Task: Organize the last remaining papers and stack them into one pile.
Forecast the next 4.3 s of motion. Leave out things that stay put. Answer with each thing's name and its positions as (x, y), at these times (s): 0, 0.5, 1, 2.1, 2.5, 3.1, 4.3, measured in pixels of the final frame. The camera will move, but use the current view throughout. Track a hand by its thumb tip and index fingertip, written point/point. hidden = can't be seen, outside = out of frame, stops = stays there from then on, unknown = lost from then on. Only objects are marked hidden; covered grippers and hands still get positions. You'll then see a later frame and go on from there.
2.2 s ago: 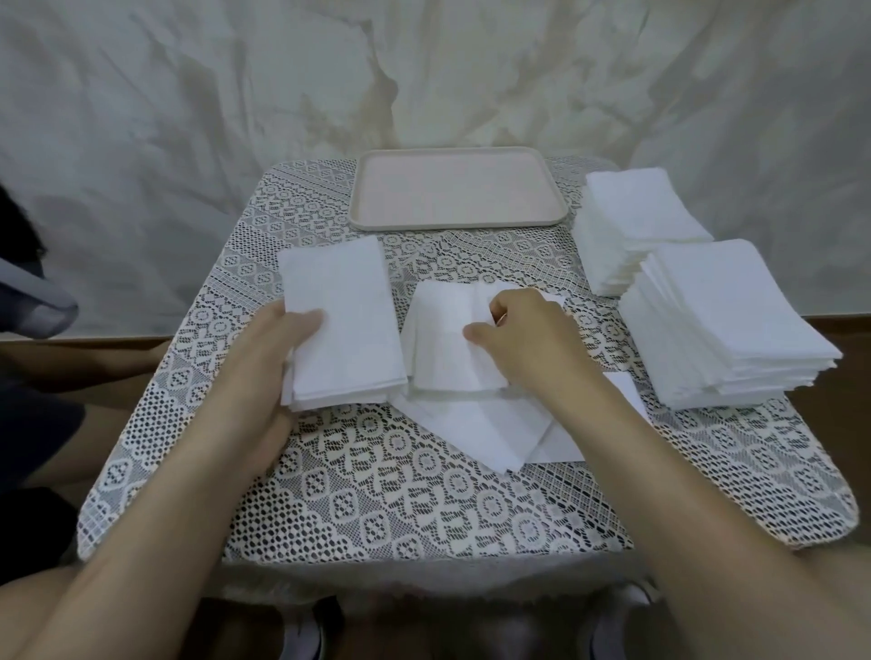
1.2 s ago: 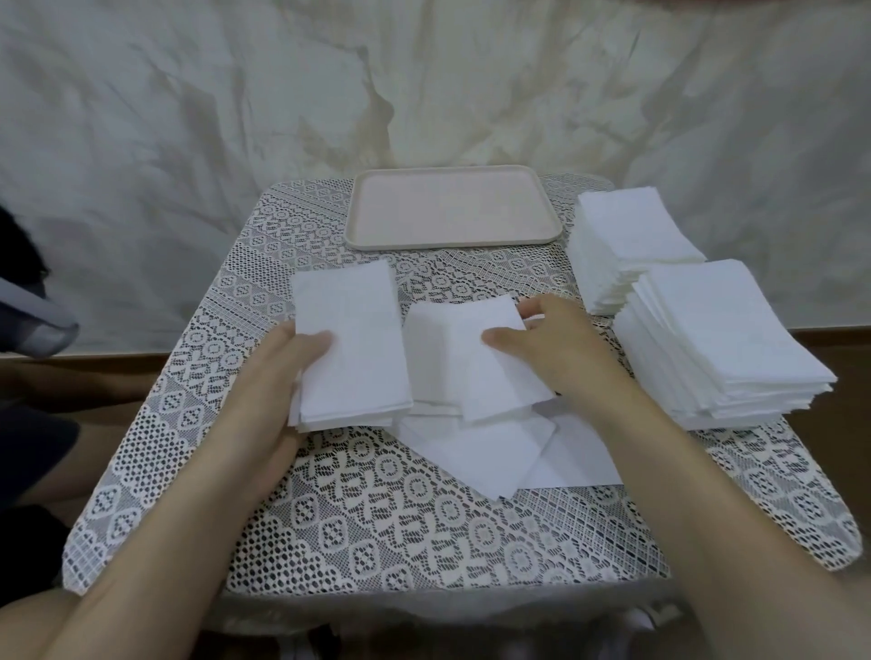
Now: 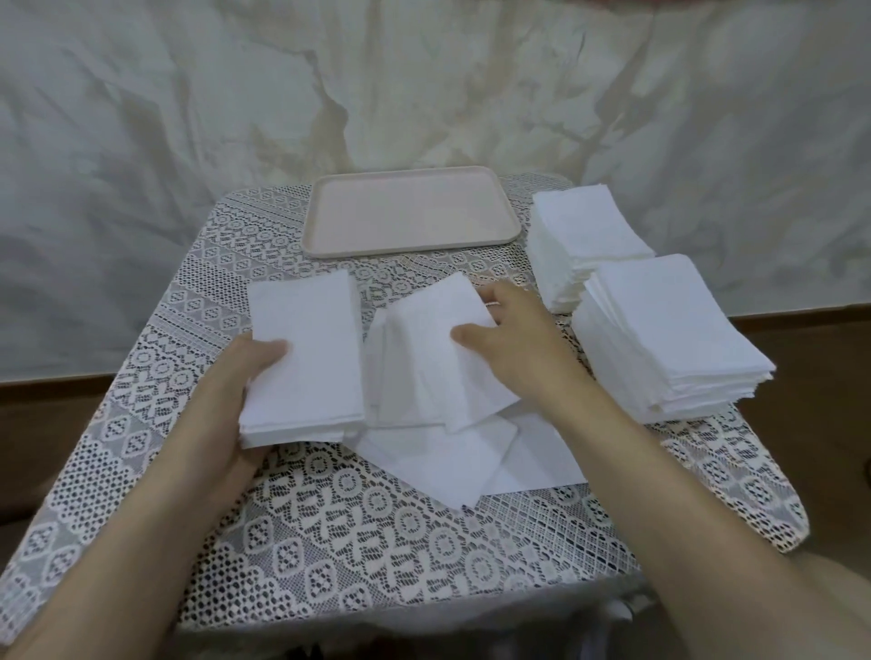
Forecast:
stack of white paper napkins: (305, 357) (322, 373) (327, 369) (291, 361) stops
white paper napkins: (449, 348) (377, 336) (372, 352) hidden hidden hidden hidden
white paper napkins: (397, 378) hidden hidden (413, 345) (430, 361) (467, 345) (419, 381)
left hand: (289, 339)/(298, 335) (304, 326)/(328, 318) (299, 332)/(317, 317) (264, 343)/(275, 329) stops
right hand: (455, 327)/(460, 311) (393, 299)/(383, 296) (380, 302)/(397, 320) (440, 329)/(446, 321) (441, 351)/(457, 353) (465, 335)/(470, 307) (418, 357)/(433, 363)

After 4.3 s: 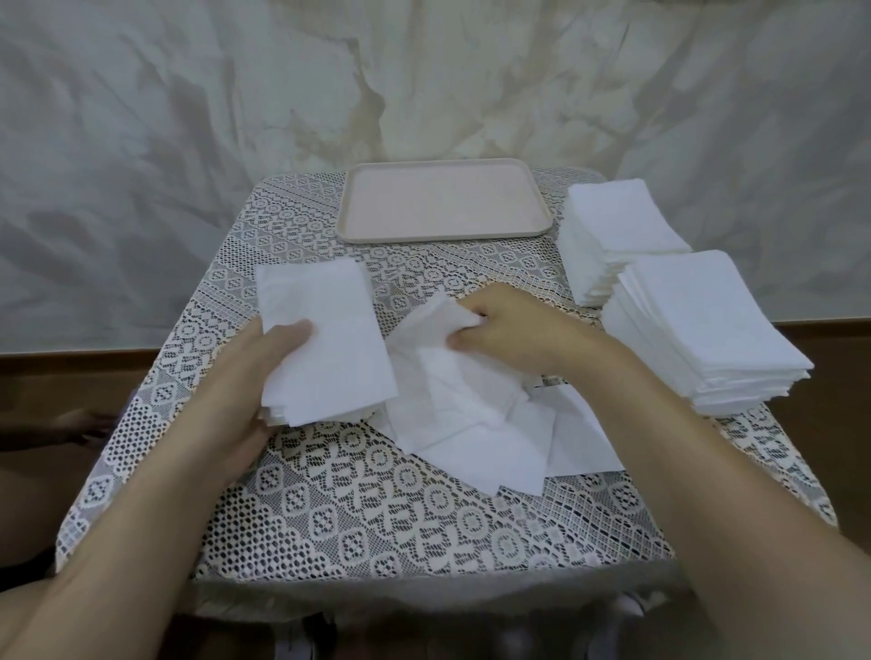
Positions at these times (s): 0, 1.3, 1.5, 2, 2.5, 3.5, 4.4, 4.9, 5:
stack of white paper napkins: (325, 340) (317, 340) (317, 339) (327, 335) (345, 339) (392, 348) (397, 322) (396, 346) (396, 349)
white paper napkins: (449, 365) (456, 364) (450, 374) (494, 365) (477, 307) (436, 339) hidden hidden hidden
left hand: (307, 322)/(320, 311) (300, 321)/(311, 309) (297, 321)/(310, 313) (308, 316)/(310, 300) (320, 301)/(330, 294) (363, 321)/(369, 301) (362, 332)/(325, 282) (389, 382)/(340, 289) (390, 390)/(343, 290)
right hand: (449, 342)/(464, 348) (462, 343)/(464, 346) (441, 371)/(445, 354) (486, 344)/(491, 342) (499, 293)/(498, 280) (452, 298)/(464, 311) (434, 341)/(442, 287) (411, 366)/(449, 268) (416, 364)/(446, 275)

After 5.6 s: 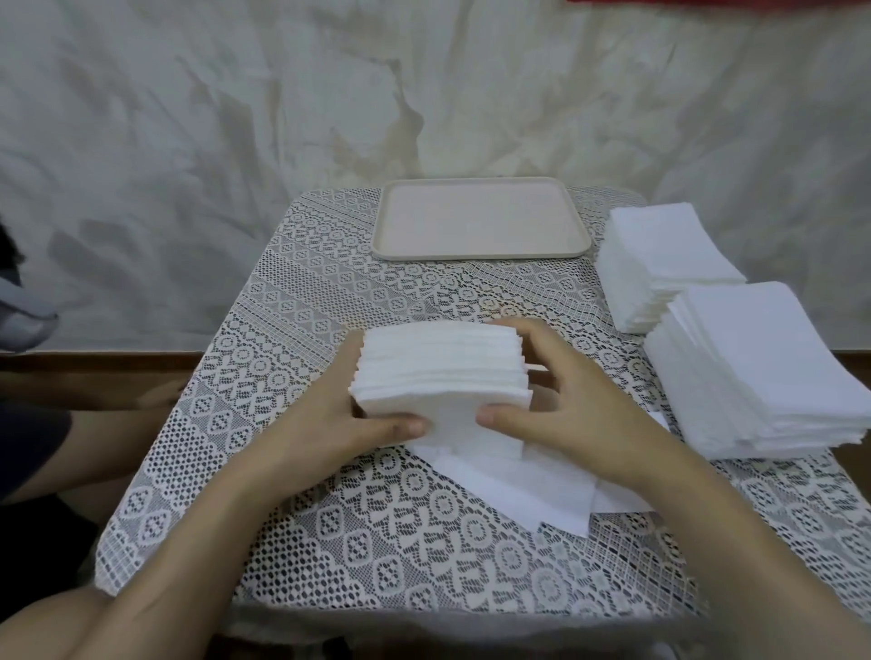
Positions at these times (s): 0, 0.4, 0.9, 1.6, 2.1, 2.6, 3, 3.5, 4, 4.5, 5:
stack of white paper napkins: (442, 378) (416, 343) (368, 356) (365, 355) (360, 361) (354, 359) (352, 362) (354, 362) (346, 359) (356, 363) (369, 369)
white paper napkins: hidden (558, 365) (558, 365) (499, 388) (504, 373) (498, 325) (511, 429) (512, 395) (497, 416) (535, 399) (545, 419)
white paper napkin: (493, 483) (493, 483) (493, 483) (493, 483) (493, 483) (493, 483) (493, 483) (493, 483) (493, 483) (519, 445) hidden
left hand: (429, 424)/(408, 337) (403, 333)/(401, 320) (363, 338)/(360, 312) (360, 332)/(372, 317) (351, 338)/(364, 324) (345, 338)/(359, 325) (343, 341)/(354, 326) (343, 341)/(356, 329) (335, 339)/(353, 331) (345, 342)/(358, 331) (381, 351)/(373, 336)
right hand: (470, 417)/(481, 326) (450, 366)/(461, 346) (535, 415)/(533, 407) (497, 381)/(502, 375) (513, 357)/(510, 344) (520, 304)/(520, 313) (511, 402)/(522, 409) (519, 376)/(532, 381) (491, 413)/(496, 403) (544, 389)/(543, 393) (567, 425)/(568, 409)

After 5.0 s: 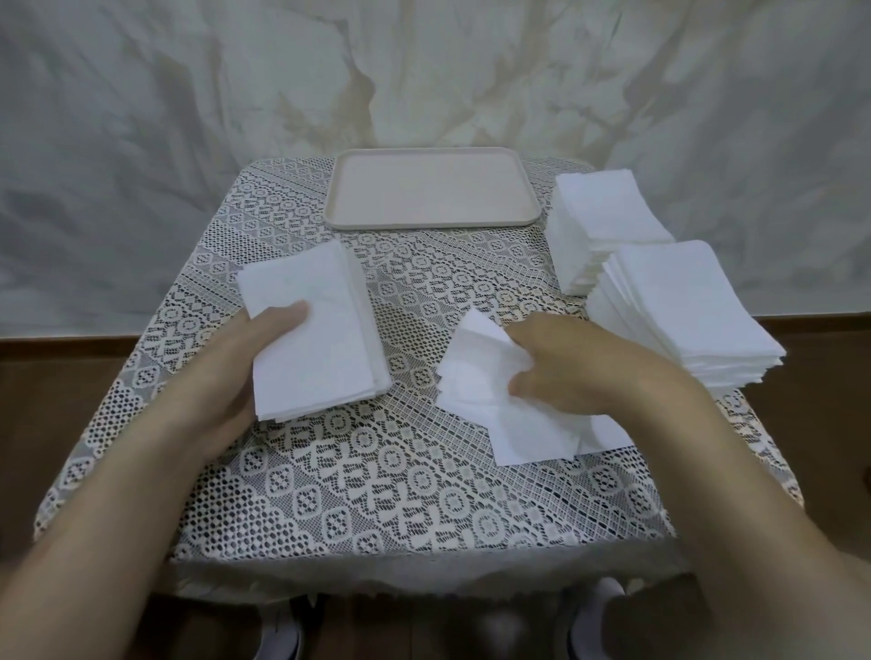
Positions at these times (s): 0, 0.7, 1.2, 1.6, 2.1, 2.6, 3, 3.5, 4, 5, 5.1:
stack of white paper napkins: (314, 331) (306, 325) (329, 333) (331, 330) (374, 332) (385, 335) (377, 307) (396, 317) (391, 318) (396, 318) (395, 311)
white paper napkins: (487, 374) (480, 323) (470, 367) (473, 362) (411, 317) (417, 339) hidden hidden hidden hidden hidden
white paper napkin: (551, 433) (483, 419) (484, 426) hidden hidden hidden hidden hidden hidden hidden hidden
left hand: (319, 308)/(321, 301) (294, 304)/(317, 304) (306, 298)/(324, 296) (304, 291)/(319, 285) (355, 292)/(358, 274) (346, 293)/(354, 277) (348, 283)/(340, 268) (396, 358)/(351, 259) (377, 367)/(343, 254) (366, 332)/(361, 290) (365, 314)/(360, 280)
right hand: (511, 381)/(512, 366) (491, 315)/(486, 320) (469, 365)/(480, 342) (479, 346)/(484, 352) (404, 309)/(407, 283) (436, 301)/(439, 313) (402, 315)/(418, 304) (422, 365)/(438, 289) (407, 354)/(459, 243) (413, 346)/(438, 295) (412, 336)/(441, 290)

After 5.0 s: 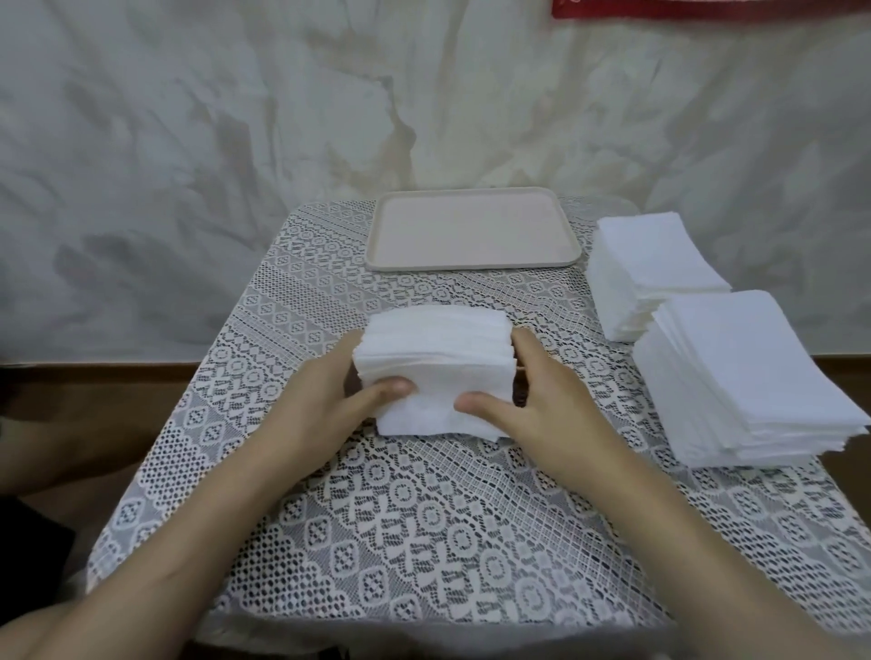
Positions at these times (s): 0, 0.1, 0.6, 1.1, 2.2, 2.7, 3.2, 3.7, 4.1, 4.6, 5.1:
stack of white paper napkins: (435, 367) (435, 361) (436, 364) (431, 339) (442, 381) (455, 379) (440, 383) (442, 379) (437, 367) (435, 372) (443, 368)
left hand: (407, 383)/(402, 336) (407, 366)/(400, 328) (425, 388)/(426, 333) (395, 345)/(386, 308) (430, 389)/(420, 329) (460, 379)/(430, 320) (440, 374)/(416, 305) (447, 326)/(425, 307) (425, 331)/(421, 317) (393, 326)/(407, 323) (414, 317)/(417, 312)
right hand: (453, 397)/(478, 344) (452, 388)/(481, 339) (454, 383)/(471, 337) (442, 370)/(456, 345) (455, 357)/(457, 312) (466, 365)/(457, 329) (458, 373)/(449, 315) (451, 316)/(447, 330) (463, 343)/(455, 349) (460, 342)/(484, 355) (468, 325)/(482, 309)

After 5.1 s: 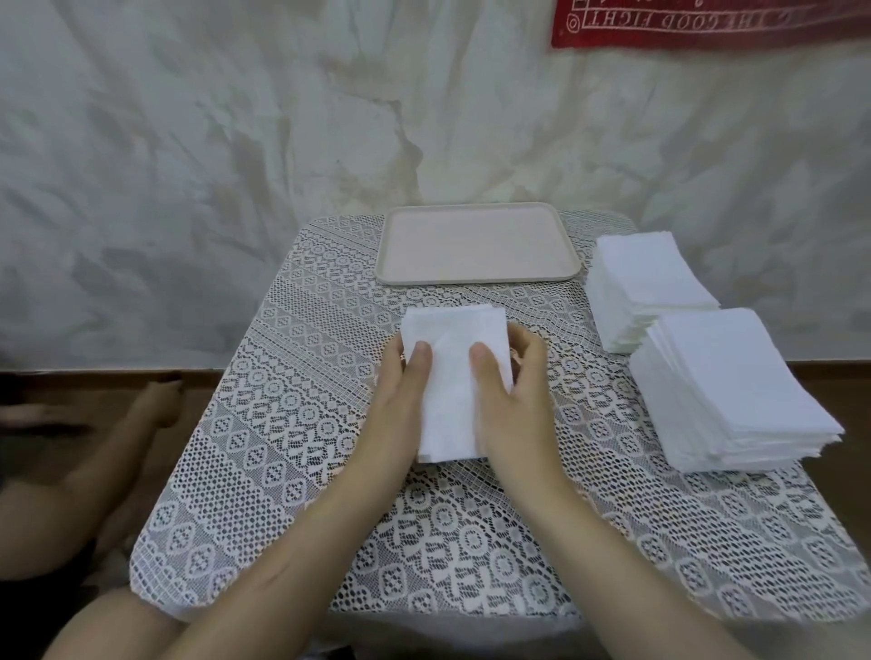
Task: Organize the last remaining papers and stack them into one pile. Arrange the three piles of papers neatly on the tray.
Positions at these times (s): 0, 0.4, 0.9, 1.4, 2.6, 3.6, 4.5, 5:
stack of white paper napkins: (455, 381) (453, 380) (452, 391) (450, 381) (418, 216) stops
left hand: (429, 336)/(429, 328) (444, 363)/(436, 331) (456, 356)/(437, 333) (436, 347)/(439, 356) (393, 211)/(399, 202) (396, 212)/(392, 221) (429, 267)/(407, 217) (570, 260)/(547, 214)
right hand: (477, 342)/(490, 326) (475, 339)/(478, 322) (451, 389)/(461, 339) (467, 377)/(461, 362) (433, 213)/(435, 198) (426, 216)/(436, 209) (456, 268)/(472, 244) (599, 248)/(610, 223)

